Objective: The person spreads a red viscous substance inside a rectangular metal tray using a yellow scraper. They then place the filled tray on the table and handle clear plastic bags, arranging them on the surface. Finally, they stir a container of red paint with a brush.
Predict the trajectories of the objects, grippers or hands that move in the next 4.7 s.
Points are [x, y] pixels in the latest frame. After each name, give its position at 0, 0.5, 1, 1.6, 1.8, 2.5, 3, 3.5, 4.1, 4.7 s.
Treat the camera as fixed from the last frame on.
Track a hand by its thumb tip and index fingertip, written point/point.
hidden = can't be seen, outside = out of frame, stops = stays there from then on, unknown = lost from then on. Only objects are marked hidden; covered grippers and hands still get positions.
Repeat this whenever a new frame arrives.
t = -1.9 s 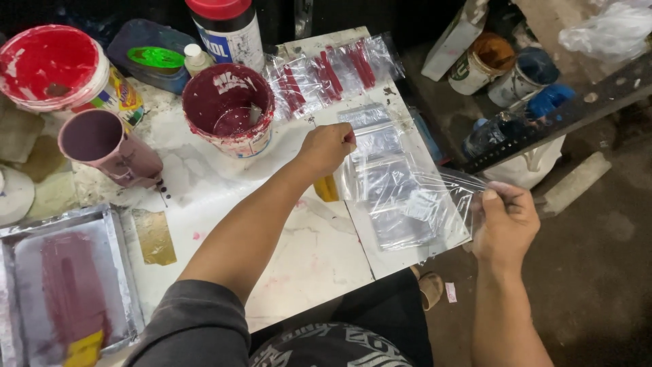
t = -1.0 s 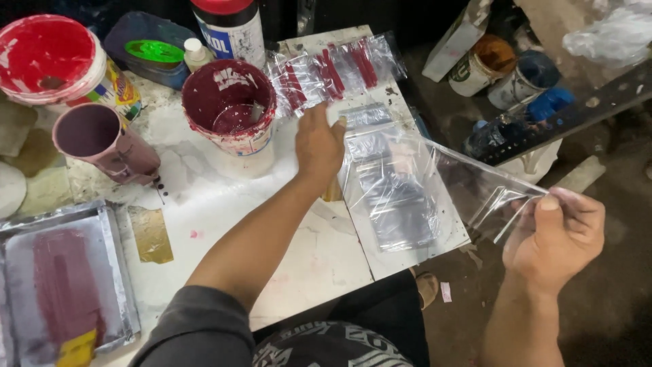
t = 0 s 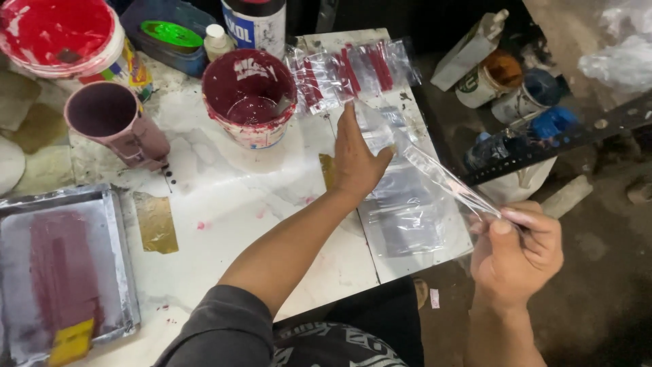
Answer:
clear plastic bag: [433, 171] [416, 188] [411, 182] [394, 182] [388, 185] [363, 178] [294, 221] [268, 248] [271, 243] [268, 242]
left hand: [392, 148]/[349, 103] [351, 163]/[319, 117] [326, 154]/[320, 157] [319, 154]/[318, 155] [316, 154]/[317, 157] [289, 159]/[290, 165] [199, 238]/[201, 233] [182, 267]/[174, 259] [182, 263]/[175, 264] [180, 261]/[173, 260]
right hand: [497, 218]/[509, 217] [508, 204]/[519, 205] [501, 194]/[511, 191] [474, 178]/[473, 172] [466, 174]/[462, 176] [442, 174]/[454, 168] [380, 196]/[387, 183] [354, 212]/[358, 198] stops

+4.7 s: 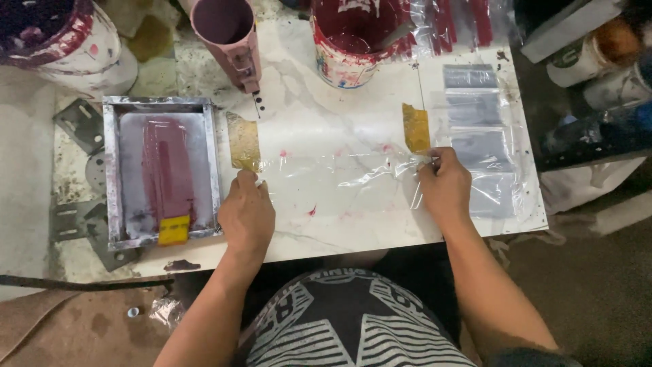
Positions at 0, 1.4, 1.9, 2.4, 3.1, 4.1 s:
left hand: [260, 186]/[253, 184] [262, 186]/[245, 173] [323, 218]/[298, 180] [310, 207]/[280, 175] [299, 202]/[275, 171] [294, 201]/[274, 171]
right hand: [426, 167]/[432, 157] [435, 165]/[442, 151] [377, 202]/[382, 174] [379, 201]/[386, 173] [388, 193]/[395, 167] [386, 186]/[400, 158]

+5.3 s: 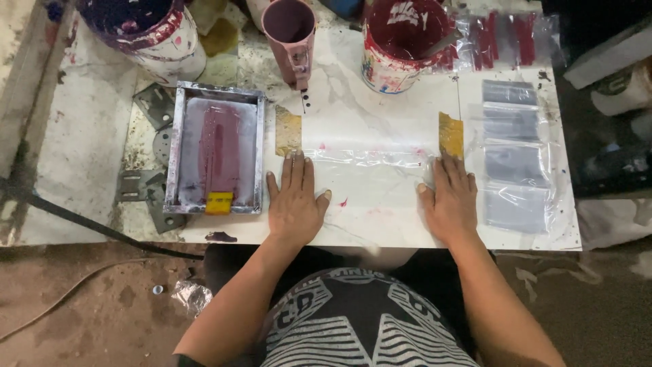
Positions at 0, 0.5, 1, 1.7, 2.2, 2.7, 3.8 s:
white bucket of maroon paint: [403, 39] [403, 39] [403, 39] [406, 35] [406, 35] [408, 52] [411, 58]
paint-coated stirring spatula: [443, 43] [443, 43] [443, 43] [451, 31] [438, 45] [422, 84] [421, 88]
left hand: [327, 192]/[309, 161] [340, 193]/[311, 156] [357, 150]/[364, 122] [392, 77]/[388, 76] [391, 78]/[384, 77] [386, 96]/[380, 94] [383, 106]/[373, 96]
right hand: [423, 185]/[436, 161] [431, 192]/[445, 165] [435, 182]/[447, 161] [452, 34]/[454, 17] [447, 42]/[440, 43] [441, 89]/[433, 88] [439, 97]/[433, 96]

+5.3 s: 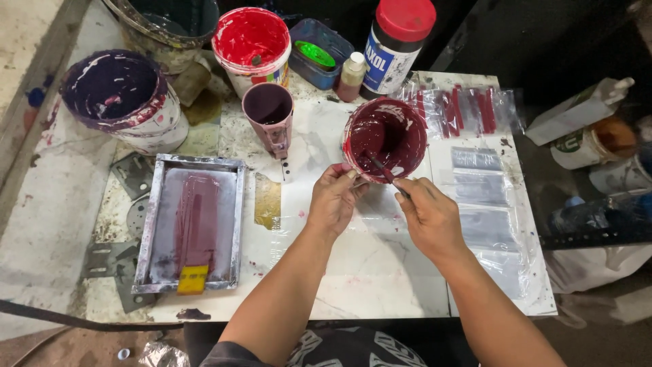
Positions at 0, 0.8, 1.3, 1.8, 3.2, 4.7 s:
white bucket of maroon paint: [384, 141] [384, 142] [382, 145] [388, 157] [394, 165] [397, 167]
paint-coated stirring spatula: [389, 175] [386, 175] [387, 178] [415, 184] [420, 189] [418, 195]
left hand: [357, 171]/[349, 167] [359, 176]/[350, 169] [359, 184]/[352, 175] [361, 195]/[354, 185] [361, 203]/[359, 193] [363, 201]/[361, 191]
right hand: [398, 191]/[394, 186] [395, 196]/[393, 189] [397, 198]/[393, 188] [417, 190]/[416, 187] [426, 200]/[419, 192] [429, 201]/[421, 194]

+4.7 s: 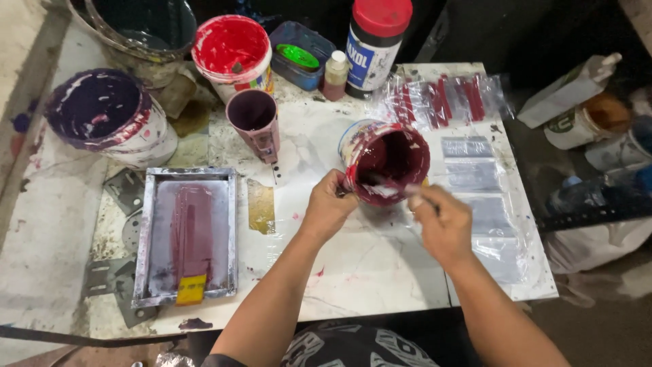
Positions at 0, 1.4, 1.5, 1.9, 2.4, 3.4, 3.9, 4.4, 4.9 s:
paint-coated stirring spatula: [405, 189] [402, 195] [404, 173] [413, 189] [410, 178] [397, 173] [399, 192] [408, 196] [410, 193]
right hand: [416, 194]/[408, 188] [408, 196]/[401, 195] [417, 190]/[408, 186] [411, 194]/[407, 195] [410, 187]/[405, 183] [400, 191]/[396, 179] [407, 195]/[404, 194] [420, 199]/[413, 197] [427, 195]/[418, 197]

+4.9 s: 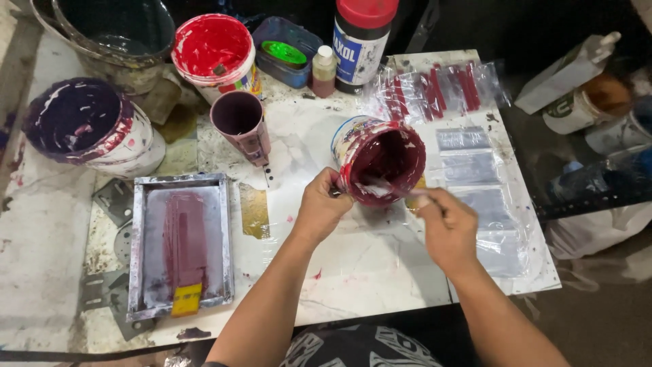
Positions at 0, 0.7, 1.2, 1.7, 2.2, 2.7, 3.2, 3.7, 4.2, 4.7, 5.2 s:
paint-coated stirring spatula: [404, 191] [407, 188] [407, 180] [408, 175] [411, 184] [407, 188] [402, 190] [411, 190] [404, 176] [400, 186] [401, 191]
right hand: [423, 192]/[414, 194] [419, 192]/[409, 192] [418, 190]/[408, 188] [416, 190]/[408, 188] [416, 191]/[408, 190] [415, 192]/[407, 194] [420, 191]/[408, 188] [423, 189]/[413, 189] [421, 188]/[409, 185] [407, 193]/[403, 191] [415, 192]/[407, 190]

